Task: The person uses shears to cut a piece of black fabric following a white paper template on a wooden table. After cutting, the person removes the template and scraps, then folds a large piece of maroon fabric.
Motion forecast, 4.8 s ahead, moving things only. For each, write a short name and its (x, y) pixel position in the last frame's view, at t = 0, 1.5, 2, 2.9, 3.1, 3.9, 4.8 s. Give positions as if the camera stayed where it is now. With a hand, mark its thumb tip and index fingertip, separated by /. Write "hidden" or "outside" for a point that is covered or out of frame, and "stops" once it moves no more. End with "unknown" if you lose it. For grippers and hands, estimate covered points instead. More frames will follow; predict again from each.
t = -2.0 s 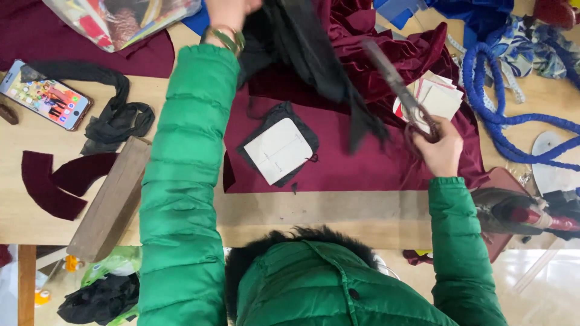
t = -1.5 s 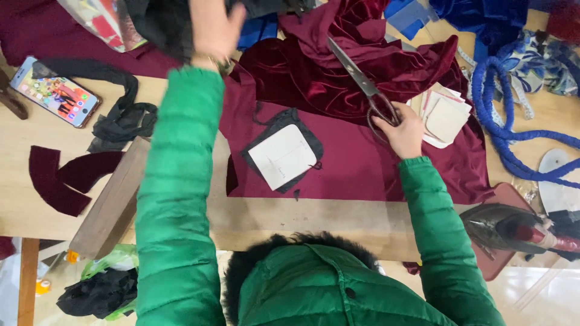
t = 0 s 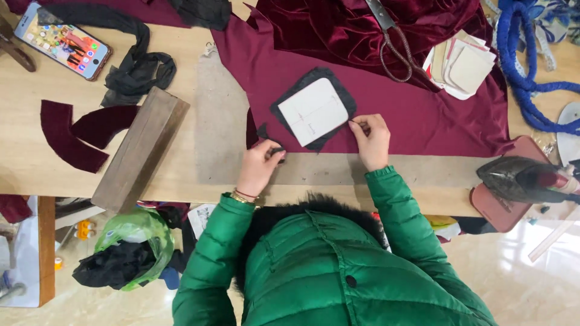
white paper template with yellow printed back: (313, 111) (313, 111) (313, 111) (313, 111) (313, 111) (313, 111) (330, 112)
small black fabric scraps: (275, 151) (344, 118) (347, 120) (339, 112) (349, 121) (166, 223) hidden
left hand: (282, 153)/(283, 149) (348, 119)/(351, 115) (347, 123)/(351, 117) (342, 114)/(347, 108) (345, 122)/(352, 111) (157, 217)/(149, 218) (245, 161)/(229, 142)
right hand: (350, 123)/(353, 122) (360, 129)/(363, 127) (366, 128)/(371, 123) (378, 121)/(379, 116) (363, 125)/(358, 120) (304, 149)/(303, 135) (331, 136)/(330, 118)

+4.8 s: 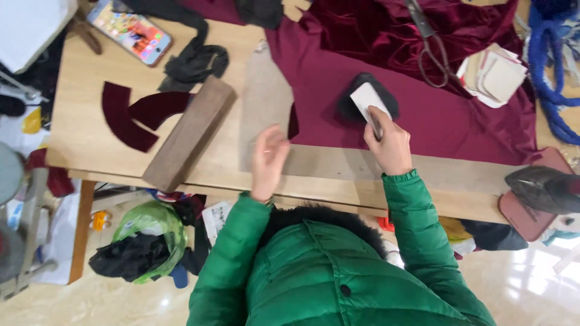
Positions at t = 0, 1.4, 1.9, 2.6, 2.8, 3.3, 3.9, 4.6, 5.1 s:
white paper template with yellow printed back: (370, 102) (442, 40) stops
square black fabric piece: (385, 98) (359, 107) (315, 116) (244, 108) (245, 106) (340, 130) (396, 115) (405, 113) (409, 111)
square black fabric piece: (349, 107) (358, 108) (344, 114) (329, 112) stops
left hand: (286, 144)/(273, 125) (353, 124)/(346, 128) (308, 113)/(301, 107) (224, 103)/(214, 108) (231, 95)/(222, 97) (356, 128)/(354, 132) (387, 92)/(387, 79) (344, 138)/(344, 121) (345, 147)/(345, 120)
right hand: (369, 125)/(370, 108) (351, 137)/(364, 116) (368, 110)/(376, 100) (354, 118)/(365, 100) (358, 125)/(365, 105) (367, 135)/(368, 88) (421, 111)/(420, 113) (417, 148)/(424, 138) (368, 129)/(380, 107)

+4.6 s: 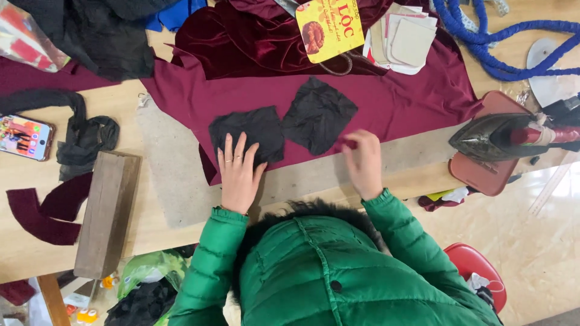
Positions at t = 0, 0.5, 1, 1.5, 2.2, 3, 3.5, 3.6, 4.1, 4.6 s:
white paper template with yellow printed back: (330, 28) (330, 28) (330, 28) (330, 28) (330, 28) (330, 28) (316, 35) (311, 33) (220, 190) (44, 230)
stack of paper templates: (401, 40) (401, 40) (401, 40) (401, 40) (401, 40) (392, 38) (360, 34) (358, 31) (212, 147) outside
left hand: (265, 162)/(258, 146) (272, 168)/(261, 142) (266, 174)/(250, 146) (247, 170)/(230, 144) (238, 147)/(227, 121) (243, 157)/(226, 132) (243, 164)/(227, 140) (241, 165)/(226, 141) (223, 174)/(211, 159) (21, 233)/(19, 227)
right hand: (343, 147)/(345, 135) (289, 143)/(293, 116) (262, 146)/(252, 133) (303, 105)/(302, 88) (368, 102)/(372, 92) (392, 35)/(403, 31) (367, 36)/(371, 34) (362, 32)/(374, 27) (221, 148)/(225, 125) (235, 161)/(230, 131)

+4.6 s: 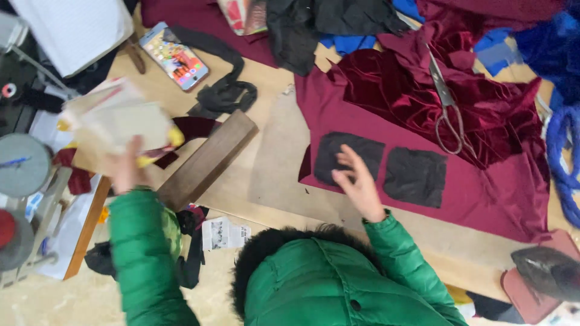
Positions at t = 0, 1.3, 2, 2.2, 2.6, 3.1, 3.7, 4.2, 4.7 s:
metal shears: (447, 104) (475, 72) (492, 83) stops
square black fabric piece: (415, 177) (415, 177) (410, 179) (423, 163) (440, 93) stops
square black fabric piece: (349, 159) (349, 159) (377, 129) (404, 94) (393, 77) stops
stack of paper templates: (116, 122) (134, 133) stops
large maroon velvet fabric: (426, 140) (426, 140) (426, 140) (426, 140) (426, 140) (425, 139) (394, 140) (374, 130) (399, 138)
iron with red handle: (551, 273) (551, 273) (551, 273) (551, 273) (551, 273) (551, 273) (571, 285) outside outside
left hand: (144, 138)/(138, 131) (336, 154)/(334, 138) (385, 115)/(381, 111) (413, 75)/(410, 70) (372, 92)/(371, 71) (310, 174)/(302, 173) (296, 170)/(284, 162) (279, 162)/(270, 160) (289, 169)/(285, 170)
right hand: (337, 173)/(347, 147) (485, 109)/(497, 98) (420, 171)/(426, 166) (437, 147)/(442, 145) (507, 100)/(530, 86) (553, 226)/(560, 224) outside outside outside

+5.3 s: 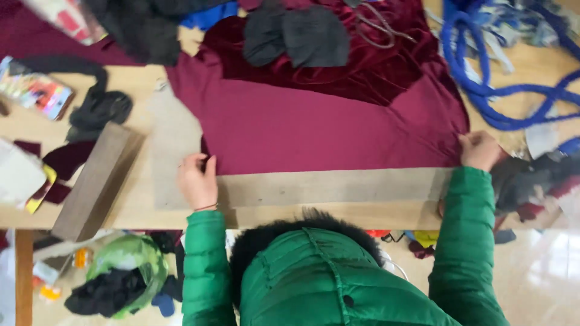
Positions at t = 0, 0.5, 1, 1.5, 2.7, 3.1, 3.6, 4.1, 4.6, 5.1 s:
large maroon velvet fabric: (326, 95) (327, 94) (316, 99) (325, 98) (327, 94) (328, 97) (332, 97) (325, 104) (320, 126) (326, 112)
left hand: (211, 158)/(203, 158) (218, 154)/(214, 156) (207, 150)/(205, 155) (213, 147)/(211, 149) (216, 146)/(213, 154) (230, 122)/(226, 115) (243, 99)/(231, 85) (180, 170)/(170, 162) (151, 238)/(155, 235) (200, 98)/(193, 95)
right hand: (459, 134)/(467, 138) (463, 136)/(467, 138) (465, 135)/(468, 136) (470, 130)/(483, 124) (498, 130)/(508, 126) (416, 108)/(417, 100) (364, 116)/(369, 111) (395, 160)/(396, 155) (423, 186)/(422, 185) (376, 127)/(379, 126)

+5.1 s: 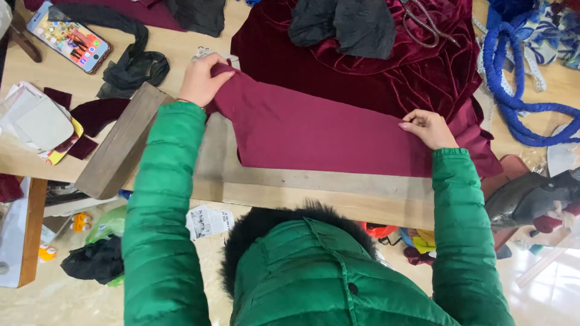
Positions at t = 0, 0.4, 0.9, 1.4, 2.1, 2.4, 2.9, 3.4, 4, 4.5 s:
large maroon velvet fabric: (353, 104) (351, 106) (343, 115) (339, 122) (342, 116) (342, 114) (338, 105) (337, 91) (350, 132) (349, 117)
left hand: (231, 72)/(225, 68) (232, 62)/(228, 59) (219, 79)/(215, 77) (193, 148)/(200, 144) (224, 74)/(220, 71) (229, 78)/(228, 75) (229, 82)/(223, 68) (206, 77)/(204, 70) (189, 185)/(192, 178) (234, 82)/(231, 82)
right hand: (399, 126)/(403, 125) (405, 129)/(408, 127) (418, 136)/(421, 134) (437, 161)/(436, 158) (412, 136)/(412, 134) (406, 135)/(407, 134) (398, 131)/(406, 122) (397, 134)/(402, 131) (438, 186)/(434, 184) (405, 142)/(407, 142)

